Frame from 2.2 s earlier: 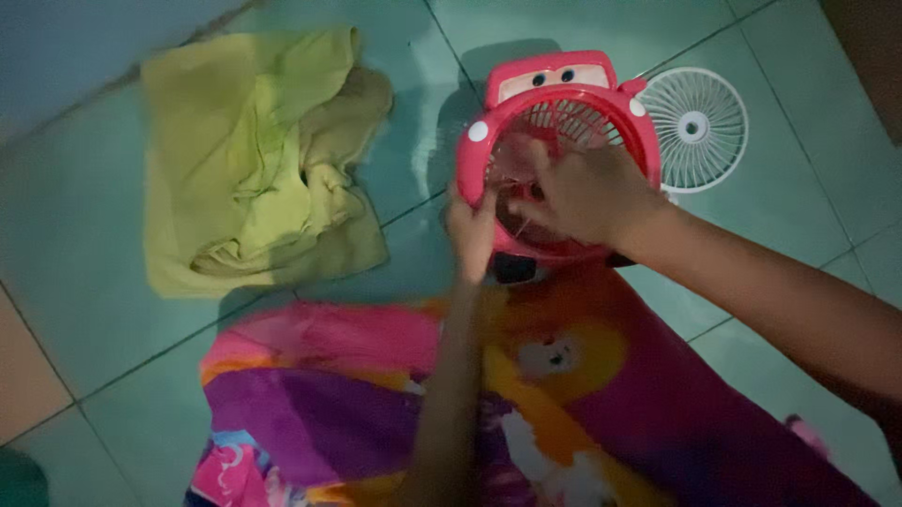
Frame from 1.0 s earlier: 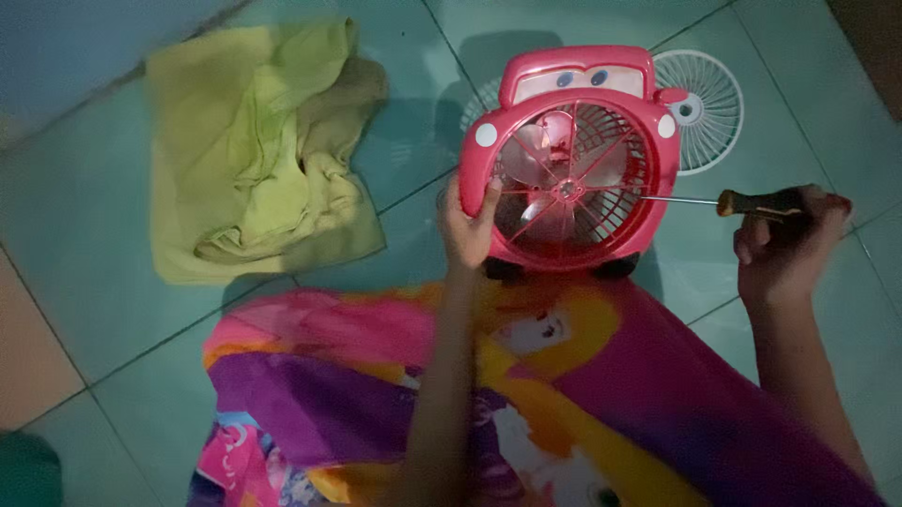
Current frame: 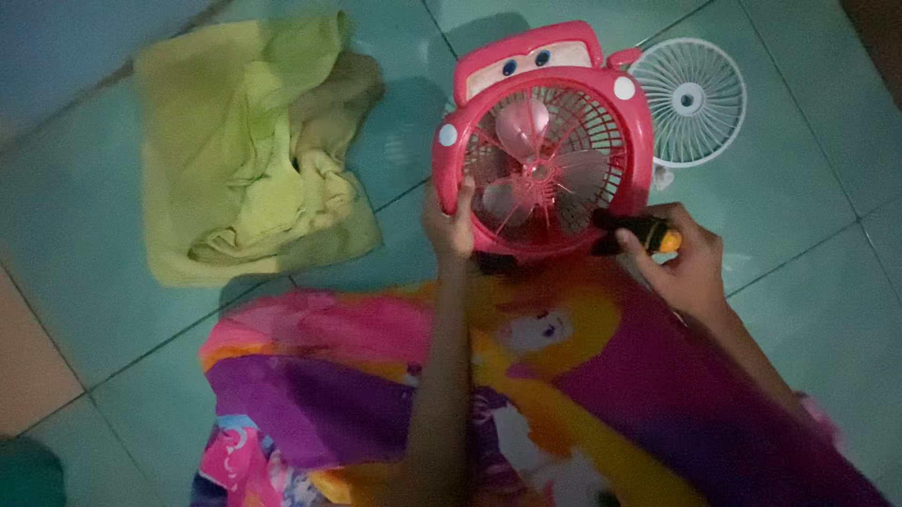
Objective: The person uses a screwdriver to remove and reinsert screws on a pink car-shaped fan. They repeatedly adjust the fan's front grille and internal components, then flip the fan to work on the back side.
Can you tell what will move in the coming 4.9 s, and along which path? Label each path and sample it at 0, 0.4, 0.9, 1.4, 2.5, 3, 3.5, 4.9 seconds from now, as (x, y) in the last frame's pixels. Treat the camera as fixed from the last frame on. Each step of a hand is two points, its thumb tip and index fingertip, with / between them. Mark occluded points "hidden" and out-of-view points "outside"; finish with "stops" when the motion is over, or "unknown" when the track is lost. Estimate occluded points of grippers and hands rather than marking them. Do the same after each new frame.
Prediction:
pink car-shaped fan: (541, 148) (535, 140) (550, 137) (545, 104) (500, 143) (508, 143) (514, 53) (502, 119)
screwdriver with black and orange handle: (629, 230) (614, 222) (641, 210) (731, 175) (692, 172) (671, 176) (702, 185) (615, 190)
left hand: (468, 178)/(454, 172) (463, 177)/(448, 171) (485, 173)/(463, 163) (472, 149)/(440, 125) (462, 208)/(386, 129) (555, 149)/(495, 83) (543, 100)/(496, 46) (494, 227)/(503, 211)
right hand: (620, 234)/(640, 217) (605, 227)/(629, 218) (636, 203)/(655, 197) (819, 154)/(793, 169) (690, 152)/(702, 151) (666, 164)/(669, 169) (678, 185)/(690, 212) (627, 178)/(638, 171)

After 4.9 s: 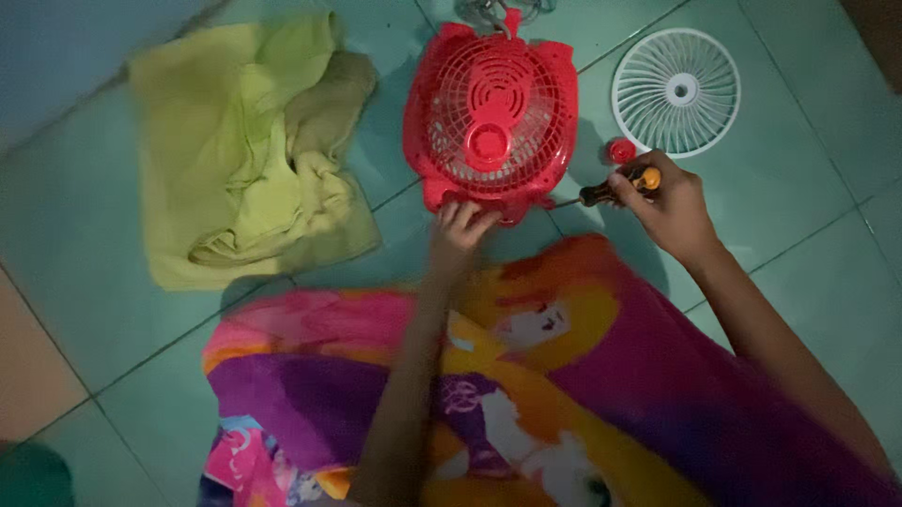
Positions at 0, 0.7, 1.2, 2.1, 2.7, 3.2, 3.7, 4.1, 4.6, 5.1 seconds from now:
screwdriver with black and orange handle: (603, 192) (595, 185) (589, 180) (575, 175) (579, 180) (579, 174) (575, 175) (577, 174) (573, 178) (575, 181)
left hand: (485, 229)/(494, 213) (484, 229)/(501, 214) (490, 225)/(502, 215) (489, 233)/(505, 219) (489, 234)/(507, 217) (497, 235)/(510, 215) (496, 234)/(514, 210) (501, 233)/(509, 214) stops
right hand: (614, 180)/(626, 172) (599, 175)/(619, 165) (586, 173)/(608, 156) (585, 183)/(575, 169) (575, 160)/(597, 134) (572, 184)/(580, 153) (561, 182)/(575, 135) (578, 185)/(583, 138) (570, 164)/(604, 146) (578, 170)/(615, 149)

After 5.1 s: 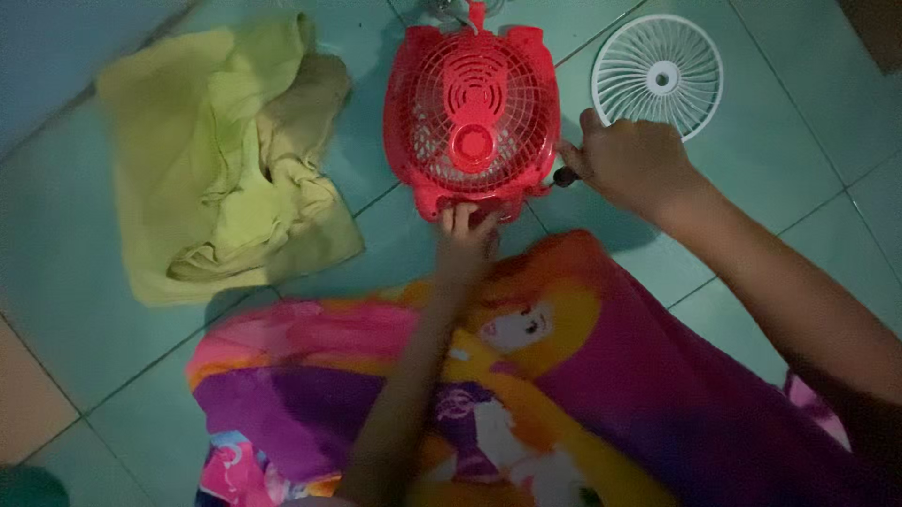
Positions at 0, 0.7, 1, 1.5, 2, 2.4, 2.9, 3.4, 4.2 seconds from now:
right hand: (570, 164)/(606, 141) (572, 186)/(573, 142) (578, 202)/(576, 156) (564, 161)/(590, 142) (568, 194)/(575, 162) (558, 186)/(566, 139) (563, 185)/(573, 130) (563, 189)/(580, 138) (569, 173)/(588, 148)

